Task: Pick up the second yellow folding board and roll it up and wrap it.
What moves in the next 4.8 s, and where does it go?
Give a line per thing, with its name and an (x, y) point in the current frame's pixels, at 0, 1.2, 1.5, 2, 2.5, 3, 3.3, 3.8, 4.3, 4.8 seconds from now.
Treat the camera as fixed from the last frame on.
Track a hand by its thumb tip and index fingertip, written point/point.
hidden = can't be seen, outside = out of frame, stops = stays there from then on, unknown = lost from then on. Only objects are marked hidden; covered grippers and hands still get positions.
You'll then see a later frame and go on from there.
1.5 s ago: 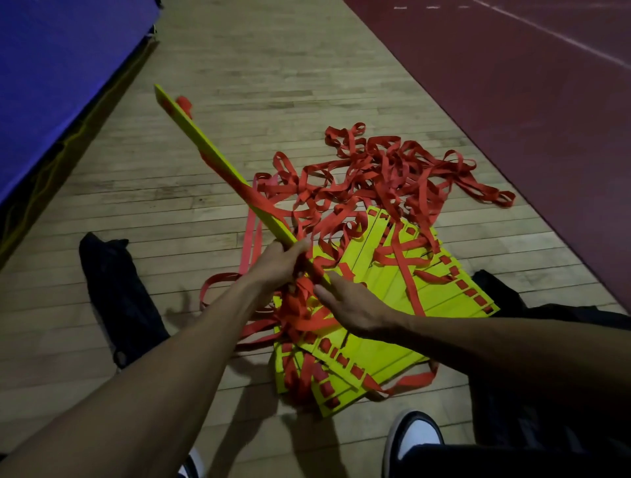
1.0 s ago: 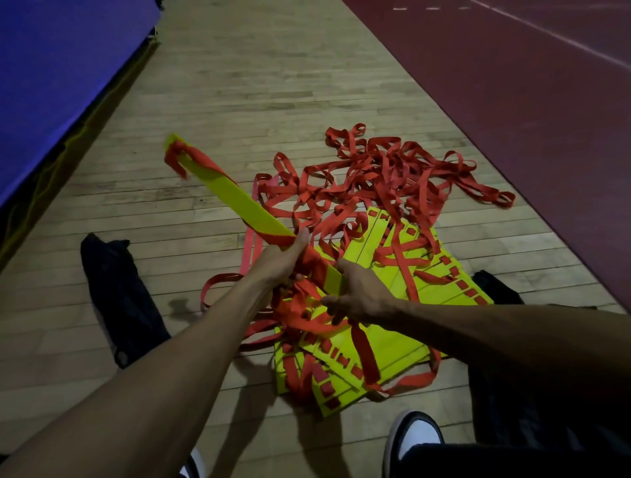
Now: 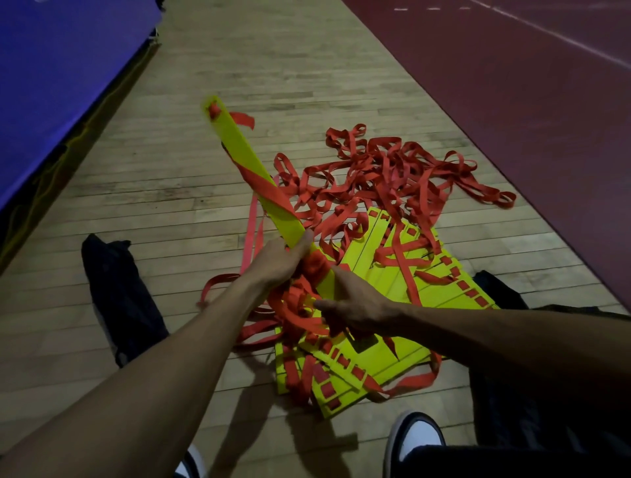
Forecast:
yellow board with red strap: (292, 232) (306, 245) (297, 233) (304, 231) (315, 243) (307, 239) (323, 248) (320, 253) stops
left hand: (311, 228)/(309, 254) (328, 232)/(314, 251) (319, 234)/(310, 264) (328, 227)/(313, 244) (320, 225)/(317, 247) (316, 225)/(313, 253) (334, 221)/(323, 248) (329, 228)/(321, 251) (325, 228)/(319, 253) (318, 230)/(312, 254)
right hand: (310, 299)/(310, 278) (304, 295)/(312, 291) (310, 277)/(327, 277) (309, 289)/(321, 271) (301, 286)/(320, 275) (316, 264)/(328, 289) (311, 285)/(325, 270) (310, 278)/(332, 271) (307, 283)/(326, 281) (315, 261)/(315, 281)

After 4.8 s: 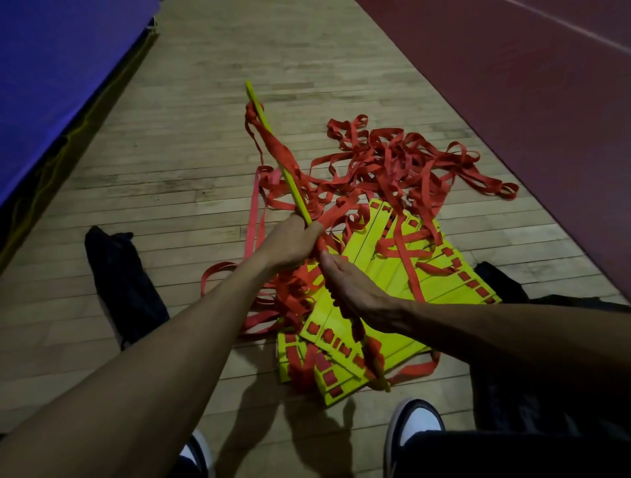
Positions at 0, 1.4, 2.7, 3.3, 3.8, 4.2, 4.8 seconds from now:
yellow board with red strap: (319, 244) (325, 256) (336, 269) (333, 268) (329, 268) (339, 282) (343, 288)
left hand: (320, 220)/(314, 244) (315, 224)/(312, 251) (318, 217)/(314, 237) (311, 216)/(310, 240) (313, 219)/(314, 248) (333, 217)/(325, 235) (337, 219)/(321, 243)
right hand: (317, 250)/(317, 270) (318, 254)/(331, 283) (309, 261)/(330, 274) (314, 259)/(333, 276) (324, 247)/(320, 274) (310, 277)/(326, 265) (311, 277)/(327, 278)

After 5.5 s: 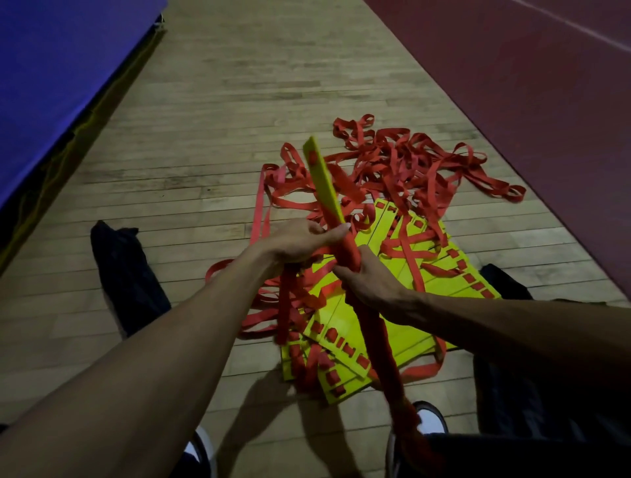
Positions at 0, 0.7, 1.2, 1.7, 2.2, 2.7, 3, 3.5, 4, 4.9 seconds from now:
left hand: (347, 223)/(334, 246) (336, 212)/(323, 240) (319, 223)/(318, 245) (332, 214)/(323, 231) (328, 208)/(321, 240) (311, 224)/(313, 243) (326, 213)/(324, 233) (307, 222)/(311, 248) (331, 207)/(323, 237) (328, 203)/(323, 233)
right hand: (331, 266)/(342, 261) (319, 254)/(329, 265) (321, 259)/(332, 282) (325, 262)/(334, 271) (319, 274)/(332, 269) (322, 266)/(339, 280) (322, 277)/(337, 266) (326, 253)/(327, 280) (322, 256)/(332, 266) (326, 268)/(324, 255)

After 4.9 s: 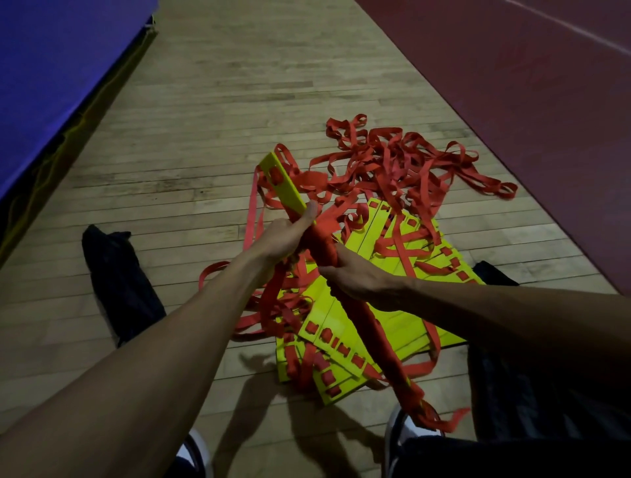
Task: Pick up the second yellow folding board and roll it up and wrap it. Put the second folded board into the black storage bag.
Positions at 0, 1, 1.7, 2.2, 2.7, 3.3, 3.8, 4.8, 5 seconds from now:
yellow board with red strap: (350, 294) (356, 296) (359, 298) (359, 294) (319, 296) (304, 286) (314, 275) (347, 316) (352, 315)
left hand: (318, 203)/(314, 234) (314, 208)/(306, 241) (322, 209)/(312, 229) (314, 218)/(314, 218) (340, 209)/(337, 201) (342, 226)/(373, 203) (384, 236)/(388, 222) (440, 339)/(438, 319) (444, 340)/(445, 322)
right hand: (318, 269)/(316, 256) (313, 251)/(312, 264) (314, 260)/(323, 258) (324, 270)/(335, 255) (303, 264)/(319, 246) (345, 256)/(379, 238) (395, 220)/(394, 246) (473, 329)/(468, 349) (483, 353)/(480, 353)

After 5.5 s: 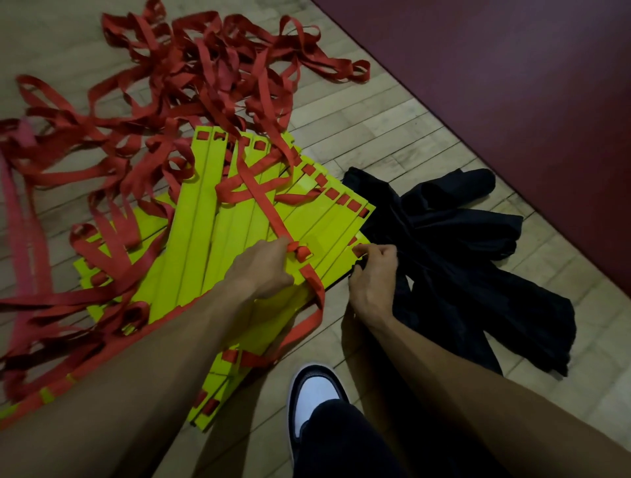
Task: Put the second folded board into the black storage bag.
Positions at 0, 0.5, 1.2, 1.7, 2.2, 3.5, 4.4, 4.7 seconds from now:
yellow board with red strap: (177, 317) (229, 308) (246, 307) (157, 299) (103, 328) (63, 335) outside outside
black storage bag: (419, 370) (414, 351) (400, 348) (317, 329) (229, 323) (194, 324) (91, 335) (132, 334)
left hand: (289, 275)/(285, 251) (333, 263)/(325, 234) (327, 262)/(314, 258) (236, 244)/(215, 251) (180, 236)/(147, 251) (121, 234)/(120, 235) (23, 234)/outside (38, 251)/(22, 252)
right hand: (362, 268)/(357, 250) (375, 250)/(366, 244) (380, 248)/(390, 242) (286, 229)/(273, 220) (178, 272)/(165, 276) (208, 229)/(226, 182) (100, 216)/(100, 219) (141, 239)/(140, 225)

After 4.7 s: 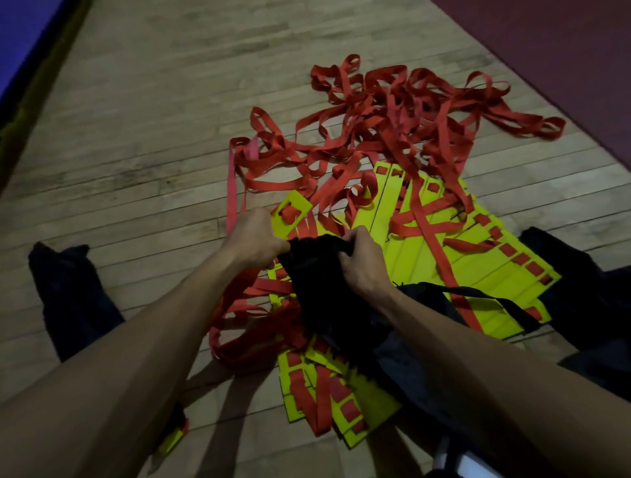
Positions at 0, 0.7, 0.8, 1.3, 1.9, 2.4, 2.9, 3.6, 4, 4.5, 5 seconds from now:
yellow board with red strap: (227, 306) (217, 294) (221, 290) (222, 297) (191, 242) (186, 295) (219, 326) (235, 290) (259, 298) (266, 304) (261, 306)
black storage bag: (385, 345) (372, 339) (376, 340) (386, 339) (418, 356) (412, 363) (404, 354) (404, 331) (399, 327) (401, 319) (401, 314)
left hand: (280, 246)/(274, 244) (289, 239)/(294, 221) (295, 237)/(298, 225) (341, 246)/(322, 212) (350, 251)/(343, 252) (315, 286)/(315, 278) (315, 314)/(306, 279) (305, 275)/(307, 277) (302, 272)/(317, 256) (309, 272)/(306, 278) (299, 268)/(300, 217)
right hand: (343, 254)/(346, 242) (328, 249)/(328, 246) (336, 250)/(333, 243) (352, 251)/(344, 244) (392, 276)/(371, 263) (330, 269)/(331, 243) (338, 292)/(345, 279) (308, 272)/(311, 255) (298, 250)/(293, 246) (323, 237)/(322, 238) (303, 256)/(297, 253)

